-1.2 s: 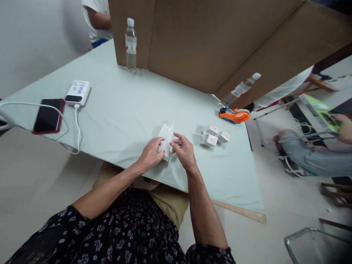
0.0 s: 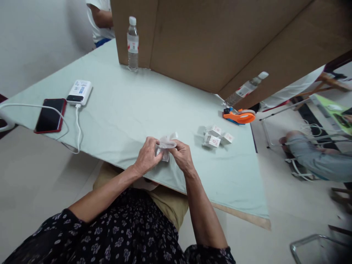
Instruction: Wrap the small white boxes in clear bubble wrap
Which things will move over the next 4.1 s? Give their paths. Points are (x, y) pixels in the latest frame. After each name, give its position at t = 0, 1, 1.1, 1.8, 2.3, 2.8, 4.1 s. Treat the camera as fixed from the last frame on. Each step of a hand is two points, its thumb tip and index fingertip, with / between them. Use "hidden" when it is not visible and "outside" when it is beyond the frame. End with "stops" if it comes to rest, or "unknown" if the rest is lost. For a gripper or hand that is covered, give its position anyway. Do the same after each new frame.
small white box with red print: (164, 153) (162, 151) (162, 150) (163, 148) (160, 146) (159, 144) (163, 146)
left hand: (160, 151)/(161, 143) (161, 151)/(166, 143) (161, 149)/(166, 138) (162, 142)/(163, 133) (158, 140)/(162, 138) (157, 141)/(160, 137) (159, 126)/(164, 122)
right hand: (166, 145)/(164, 146) (166, 144)/(164, 145) (167, 144)/(165, 146) (167, 133)/(167, 135) (163, 147)/(161, 145) (161, 148)/(159, 142) (161, 153)/(165, 139)

